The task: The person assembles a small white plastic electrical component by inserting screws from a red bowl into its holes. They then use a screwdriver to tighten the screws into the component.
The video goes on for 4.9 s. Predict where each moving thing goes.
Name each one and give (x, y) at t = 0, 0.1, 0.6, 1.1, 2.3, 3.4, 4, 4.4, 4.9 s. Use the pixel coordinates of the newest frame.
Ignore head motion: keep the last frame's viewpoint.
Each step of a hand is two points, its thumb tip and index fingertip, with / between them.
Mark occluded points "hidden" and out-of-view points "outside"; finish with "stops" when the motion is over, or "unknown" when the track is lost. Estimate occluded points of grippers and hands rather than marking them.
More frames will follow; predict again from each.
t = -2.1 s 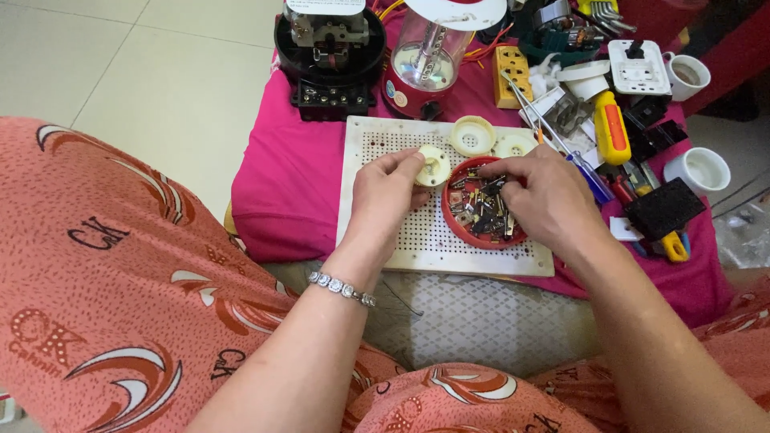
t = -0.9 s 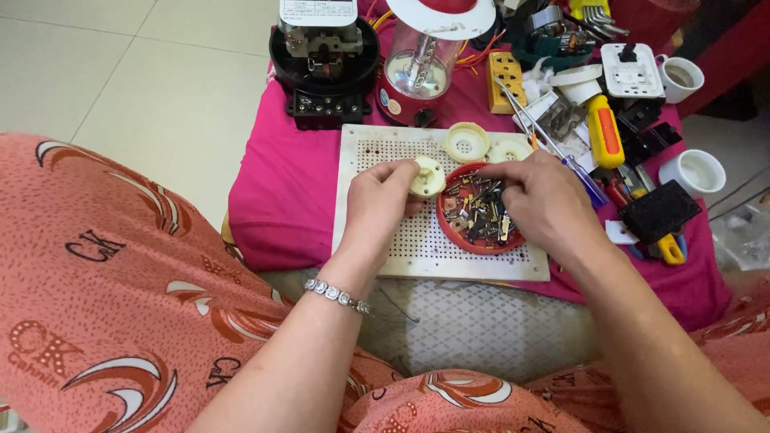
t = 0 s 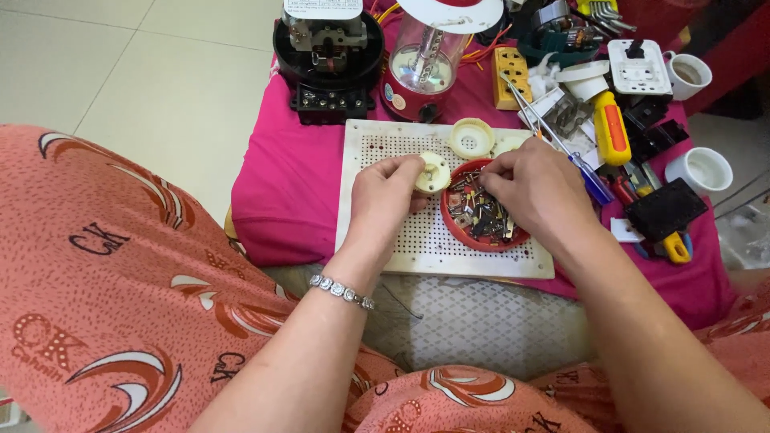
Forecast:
round white plastic electrical component: (433, 173) (433, 174) (435, 173) (436, 174) (438, 164) (458, 157) (465, 164) (462, 188) (450, 181)
left hand: (419, 165)/(418, 164) (419, 165)/(418, 164) (420, 164)/(419, 163) (426, 166)/(423, 164) (422, 154)/(422, 155) (447, 154)/(442, 147) (441, 142)/(451, 156) (454, 167)/(450, 178) (438, 163)/(439, 177)
right hand: (491, 178)/(486, 180) (491, 180)/(486, 185) (490, 173)/(488, 169) (455, 167)/(459, 162) (457, 152)/(455, 152) (472, 155)/(466, 148) (481, 158)/(470, 152) (472, 182)/(464, 170) (482, 166)/(478, 156)

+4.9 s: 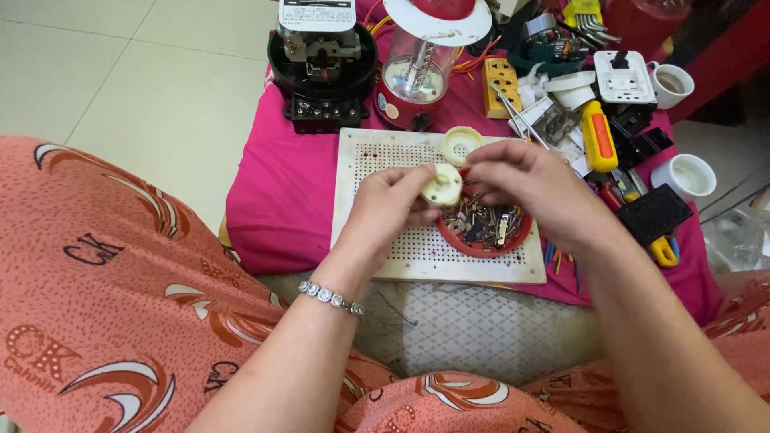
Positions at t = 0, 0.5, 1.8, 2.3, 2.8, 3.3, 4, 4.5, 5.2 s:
round white plastic electrical component: (443, 185) (429, 173) (431, 173) (431, 174) (432, 174) (433, 174) (433, 174) stops
left hand: (431, 168)/(432, 181) (414, 161)/(413, 172) (417, 161)/(416, 171) (416, 160)/(418, 172) (417, 162)/(418, 172) (418, 162)/(418, 173) (417, 163)/(419, 172) (420, 161)/(420, 171) (425, 165)/(426, 173)
right hand: (473, 171)/(470, 161) (523, 191)/(495, 179) (534, 184)/(499, 179) (530, 185)/(495, 179) (524, 184)/(496, 176) (498, 181)/(495, 186) (490, 180)/(492, 184) (460, 175)/(465, 173) (457, 175)/(459, 175)

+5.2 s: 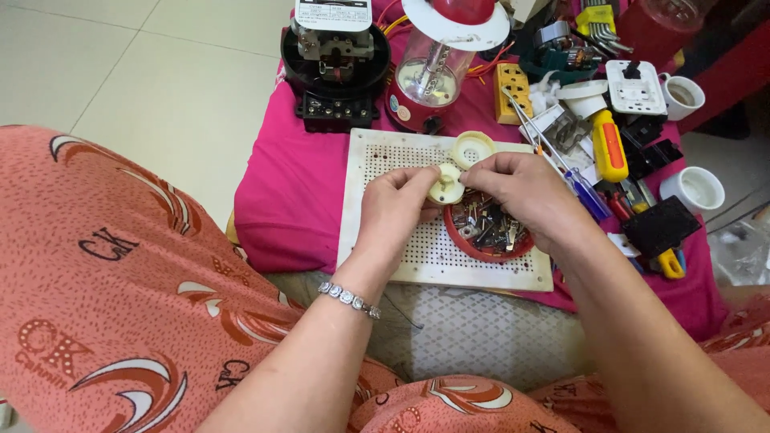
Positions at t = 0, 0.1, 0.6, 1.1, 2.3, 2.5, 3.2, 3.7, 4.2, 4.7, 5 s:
round white plastic electrical component: (446, 185) (446, 184) (445, 181) (453, 176) (456, 186) (454, 186) (438, 167) (428, 166) (410, 153) (405, 155) (402, 154)
long red-handled screwdriver: (538, 148) (538, 148) (538, 148) (538, 148) (538, 148) (538, 148) (538, 148) (583, 173) (587, 201) (543, 222) (531, 231)
left hand: (436, 171)/(435, 179) (436, 172)/(435, 179) (432, 171)/(433, 179) (441, 163)/(440, 173) (448, 160)/(448, 175) (447, 165)/(448, 175) (423, 159)/(433, 162) (412, 158)/(422, 163) (409, 152)/(407, 149) (404, 161)/(397, 143) (406, 164)/(397, 141)
right hand: (467, 182)/(468, 182) (463, 183)/(463, 183) (461, 177)/(460, 179) (470, 167)/(470, 169) (467, 168)/(462, 167) (472, 163)/(464, 165) (567, 217)/(575, 206) (586, 189)/(576, 164) (574, 220)/(557, 193) (540, 237)/(515, 206) (526, 247)/(505, 219)

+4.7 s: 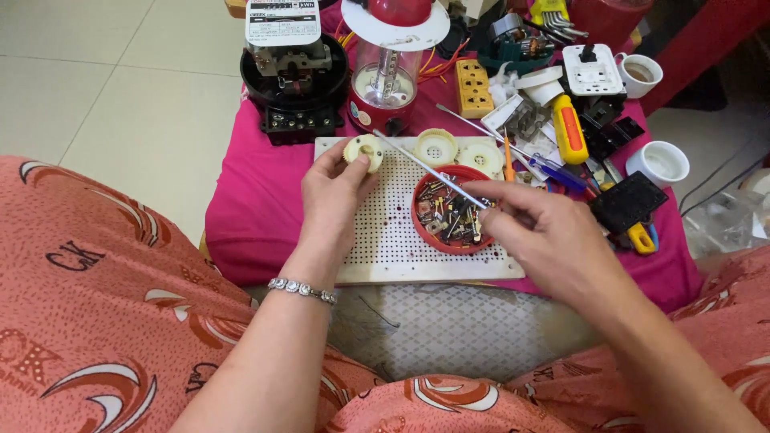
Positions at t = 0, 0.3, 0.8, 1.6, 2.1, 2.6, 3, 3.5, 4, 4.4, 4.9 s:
long red-handled screwdriver: (472, 200) (461, 209) (458, 207) (457, 209) (459, 213) (463, 210) stops
right hand: (490, 218)/(467, 191) (477, 228)/(459, 204) (472, 226)/(452, 202) (470, 226)/(452, 203) (480, 217)/(450, 200) (477, 221)/(459, 204) (469, 230)/(466, 221) (480, 218)/(468, 223) (484, 212)/(474, 226) (473, 226)/(467, 226) (487, 213)/(473, 216)

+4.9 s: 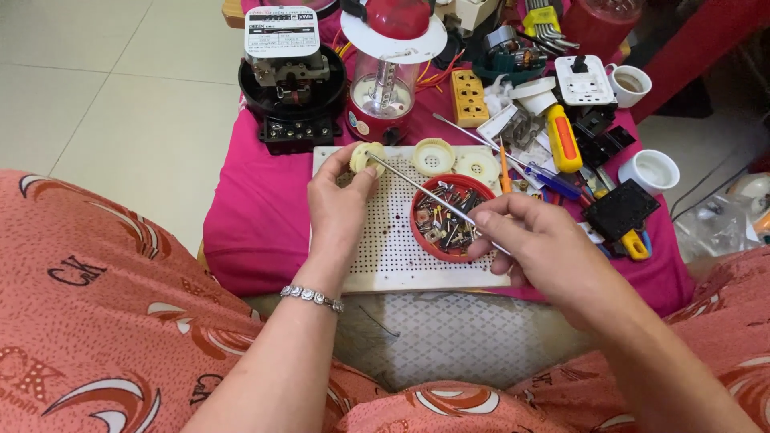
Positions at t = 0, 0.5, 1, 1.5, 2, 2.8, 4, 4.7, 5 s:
long red-handled screwdriver: (464, 218) (463, 221) (459, 229) (464, 230) (464, 229) (462, 239) (459, 234) (458, 222) (458, 223)
left hand: (371, 173)/(361, 148) (372, 175)/(364, 145) (372, 175)/(365, 143) (375, 176)/(370, 148) (376, 177)/(369, 150) (379, 177)/(372, 152) (379, 176)/(376, 151) (373, 160)/(359, 139) (379, 160)/(365, 146)
right hand: (485, 221)/(471, 224) (477, 230)/(464, 219) (461, 248)/(454, 220) (465, 252)/(455, 231) (485, 225)/(465, 226) (457, 256)/(453, 240) (477, 233)/(440, 235) (472, 231)/(442, 241) (465, 243)/(453, 235)

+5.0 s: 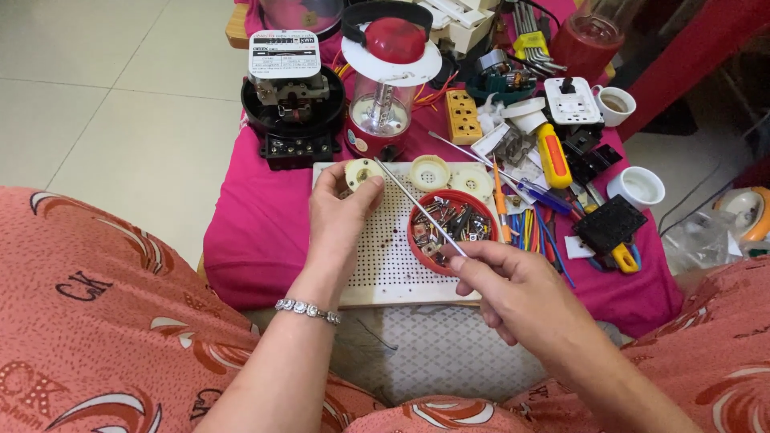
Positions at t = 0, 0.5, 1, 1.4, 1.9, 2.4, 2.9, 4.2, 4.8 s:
long red-handled screwdriver: (454, 244) (454, 250) (455, 251) (455, 250) (450, 257) (450, 254) (452, 257) (448, 256) (442, 258)
right hand: (460, 265)/(449, 255) (460, 276)/(451, 243) (462, 275)/(450, 249) (458, 273)/(450, 250) (459, 273)/(450, 263) (465, 260)/(451, 264) (471, 256)/(447, 252) (455, 276)/(442, 250) (448, 275)/(437, 262)

